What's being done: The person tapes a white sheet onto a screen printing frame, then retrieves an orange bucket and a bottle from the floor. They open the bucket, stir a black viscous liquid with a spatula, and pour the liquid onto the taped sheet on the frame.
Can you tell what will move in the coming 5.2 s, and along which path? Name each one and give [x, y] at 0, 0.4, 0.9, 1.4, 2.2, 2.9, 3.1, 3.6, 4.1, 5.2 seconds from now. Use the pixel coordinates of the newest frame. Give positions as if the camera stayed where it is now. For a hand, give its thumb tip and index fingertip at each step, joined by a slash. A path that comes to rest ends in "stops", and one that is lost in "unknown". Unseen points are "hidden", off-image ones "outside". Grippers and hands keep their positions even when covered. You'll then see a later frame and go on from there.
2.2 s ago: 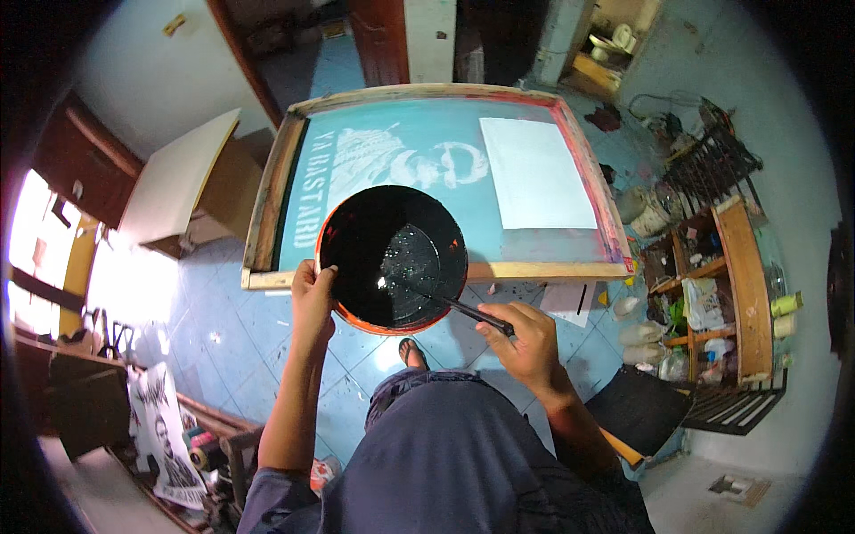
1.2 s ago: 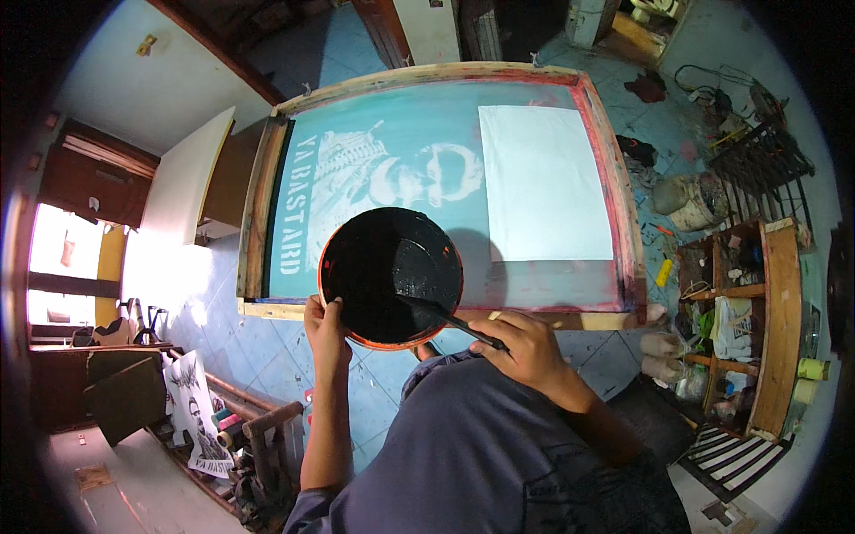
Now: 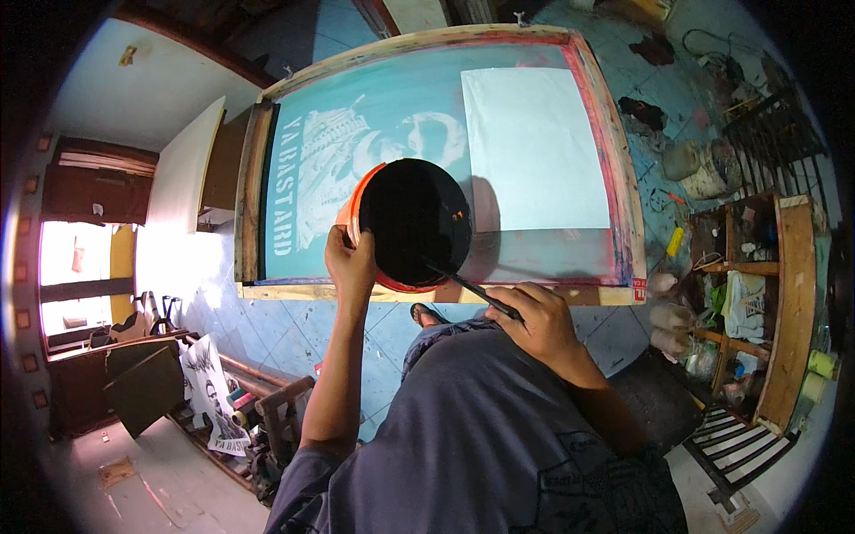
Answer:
orange bucket of black ink: [406, 224] [411, 219] [413, 219] [415, 220] [421, 218] [431, 178] [430, 149] [427, 77] [416, 37] [344, 101]
black spatula: [468, 284] [470, 283] [472, 283] [473, 284] [479, 280] [483, 248] [479, 220] [461, 127] [442, 67] [334, 73]
left hand: [363, 231]/[359, 238] [377, 221]/[367, 233] [387, 216]/[374, 231] [393, 215]/[378, 231] [402, 212]/[385, 228] [415, 167]/[396, 183] [416, 137]/[397, 151] [413, 65]/[396, 74] [407, 25]/[391, 33] [296, 118]/[301, 125]
right hand: [489, 313]/[494, 291] [489, 311]/[494, 288] [489, 312]/[495, 288] [489, 312]/[494, 289] [493, 307]/[498, 284] [496, 284]/[504, 260] [490, 255]/[498, 229] [462, 158]/[472, 135] [439, 93]/[450, 75] [331, 83]/[357, 76]

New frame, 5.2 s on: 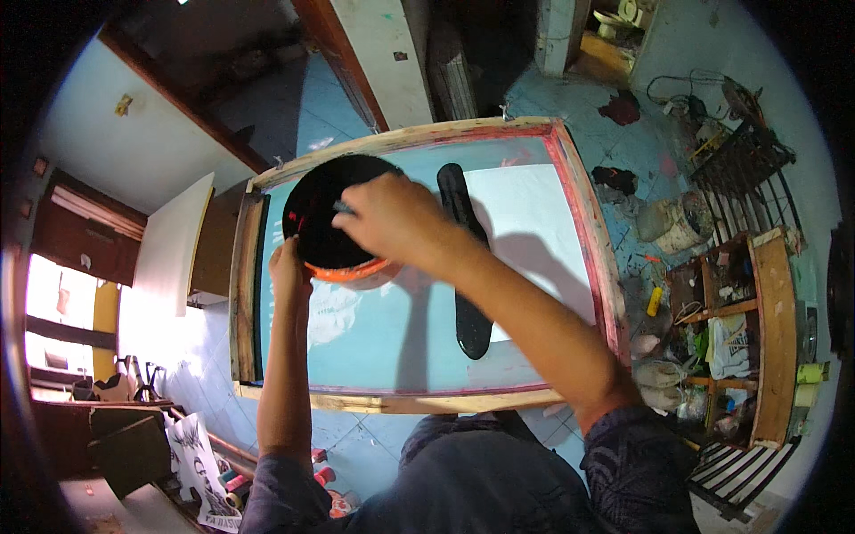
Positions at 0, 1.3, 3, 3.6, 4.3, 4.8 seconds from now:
orange bucket of black ink: [341, 218] [381, 155] [396, 155] [362, 251] [283, 466] [266, 516]
black spatula: [341, 210] [448, 137] [465, 137] [394, 300] [292, 525] [294, 523]
left hand: [293, 234]/[299, 241] [371, 134]/[359, 147] [376, 132]/[365, 142] [299, 267]/[306, 273] [269, 503]/[272, 497] outside
right hand: [338, 223]/[363, 213] [464, 126]/[471, 128] [477, 126]/[482, 124] [394, 308]/[401, 288] outside/[298, 530] outside/[274, 528]

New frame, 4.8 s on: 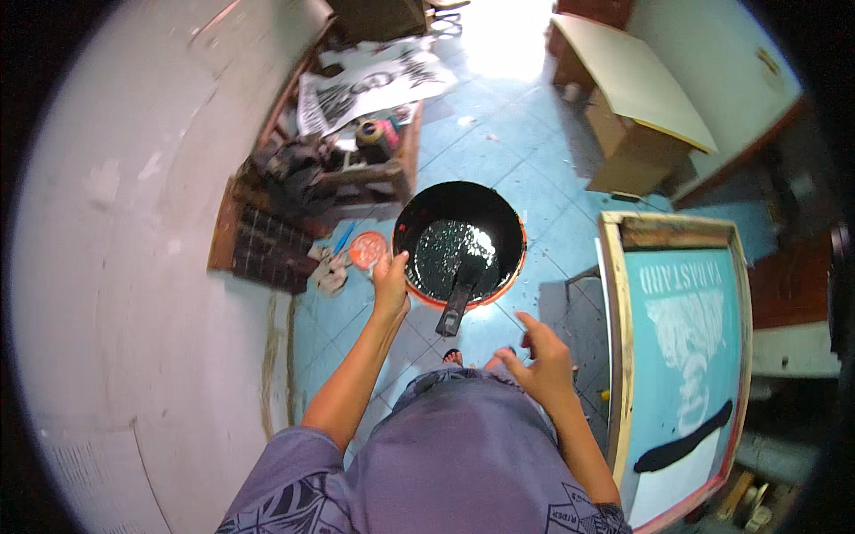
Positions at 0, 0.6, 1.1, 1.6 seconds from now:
orange bucket of black ink: [460, 244] [366, 282] [344, 307] [348, 319]
black spatula: [461, 294] [379, 308] [351, 323] [355, 336]
left hand: [406, 252]/[408, 243] [338, 301]/[339, 303] [328, 320]/[328, 322] [327, 328]/[330, 334]
right hand: [499, 354]/[518, 314] [529, 331]/[533, 318] [516, 347]/[525, 349] [511, 357]/[518, 362]

